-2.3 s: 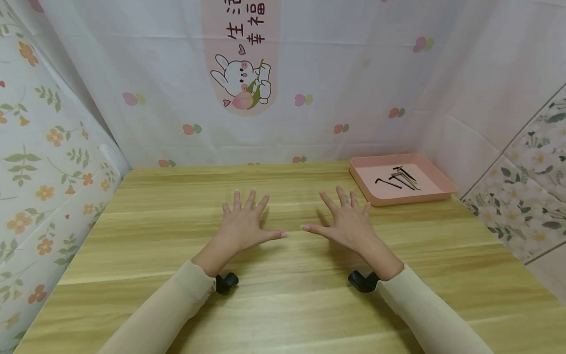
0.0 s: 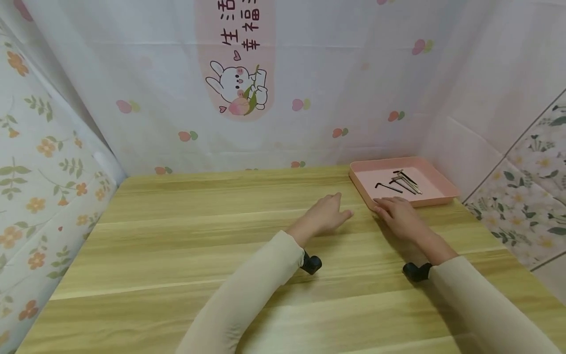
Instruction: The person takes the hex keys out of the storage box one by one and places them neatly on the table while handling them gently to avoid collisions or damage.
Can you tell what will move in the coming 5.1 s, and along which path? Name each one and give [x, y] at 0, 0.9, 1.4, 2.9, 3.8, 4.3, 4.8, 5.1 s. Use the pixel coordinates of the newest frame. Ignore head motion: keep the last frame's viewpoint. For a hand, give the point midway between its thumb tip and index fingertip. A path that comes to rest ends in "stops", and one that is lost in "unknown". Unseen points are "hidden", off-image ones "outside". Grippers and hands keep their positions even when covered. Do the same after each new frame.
pink plastic tray: [403, 182] [377, 193] [370, 195] [359, 198] [316, 201] [298, 208] stops
left hand: [350, 201] [337, 197] [326, 192] [314, 197] [271, 197] [249, 204] [248, 209] [250, 211]
right hand: [378, 204] [346, 223] [358, 206] [408, 192] [365, 194] [349, 199] [348, 203] [349, 205]

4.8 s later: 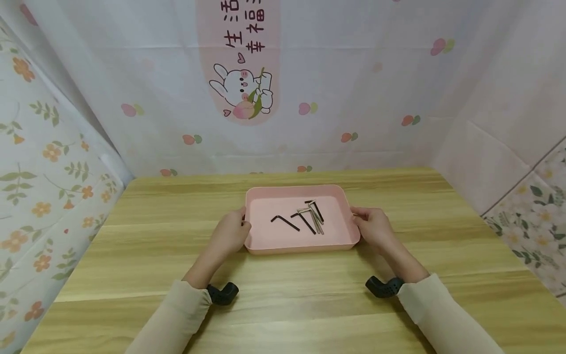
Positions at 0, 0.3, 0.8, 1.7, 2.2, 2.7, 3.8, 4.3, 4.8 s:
left hand: [250, 215] [252, 218] [250, 211] [248, 210] [247, 209] [248, 209] [275, 220] [280, 216] [284, 216]
right hand: [356, 212] [356, 214] [354, 214] [351, 206] [338, 196] [336, 193] [350, 199] stops

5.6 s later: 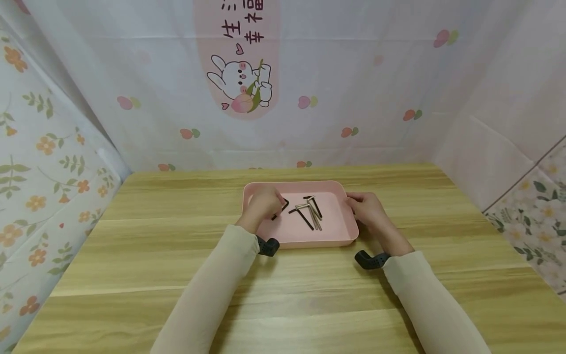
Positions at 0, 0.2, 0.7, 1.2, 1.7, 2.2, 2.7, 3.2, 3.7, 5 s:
black hex key: [281, 208] [282, 209] [280, 206] [274, 200] [246, 204] [222, 203] [223, 214] [216, 216] [211, 217] [212, 218]
left hand: [282, 212] [278, 209] [279, 208] [278, 201] [250, 203] [226, 199] [227, 210] [219, 211] [213, 211] [273, 204]

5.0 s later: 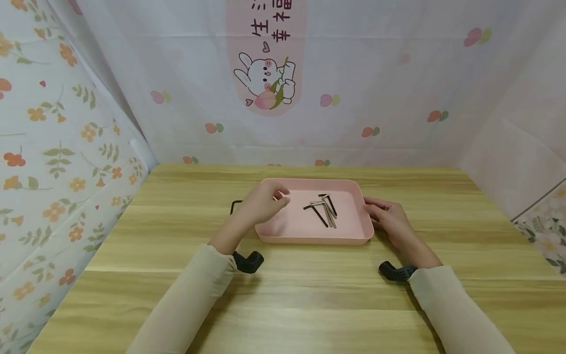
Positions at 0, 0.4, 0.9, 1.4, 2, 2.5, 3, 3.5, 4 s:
black hex key: [318, 214] [318, 214] [320, 216] [317, 216] hidden hidden hidden [297, 199] [261, 194]
left hand: [292, 199] [306, 201] [320, 207] [319, 208] [312, 202] [311, 201] [310, 200] [302, 201] [267, 192]

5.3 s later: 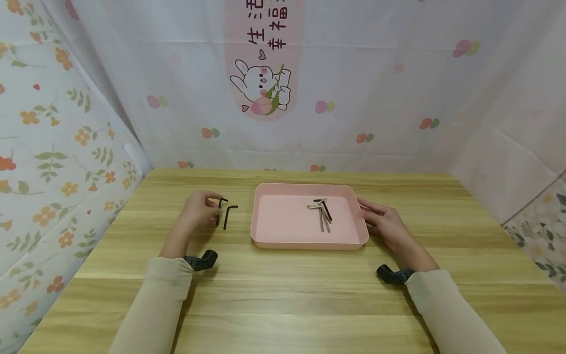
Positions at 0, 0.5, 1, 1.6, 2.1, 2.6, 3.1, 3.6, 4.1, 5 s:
black hex key: [218, 209] [221, 212] [222, 214] [224, 215] stops
left hand: [224, 204] [224, 207] [224, 209] [226, 206] [229, 201] [269, 200] [301, 200] [322, 214] [326, 212] [330, 205]

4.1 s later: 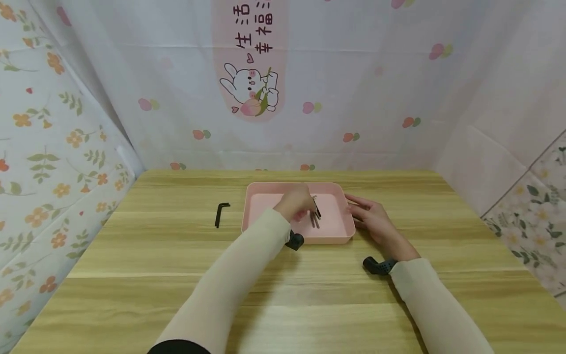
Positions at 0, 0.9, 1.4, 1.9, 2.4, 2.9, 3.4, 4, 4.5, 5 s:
silver hex key: [311, 217] [307, 216] [303, 213] [300, 210] [295, 200] [285, 195] [246, 191] [223, 196] [213, 206] [213, 211]
left hand: [315, 209] [319, 202] [316, 202] [311, 200] [301, 195] [291, 189] [251, 182] [228, 188] [216, 197] [216, 203]

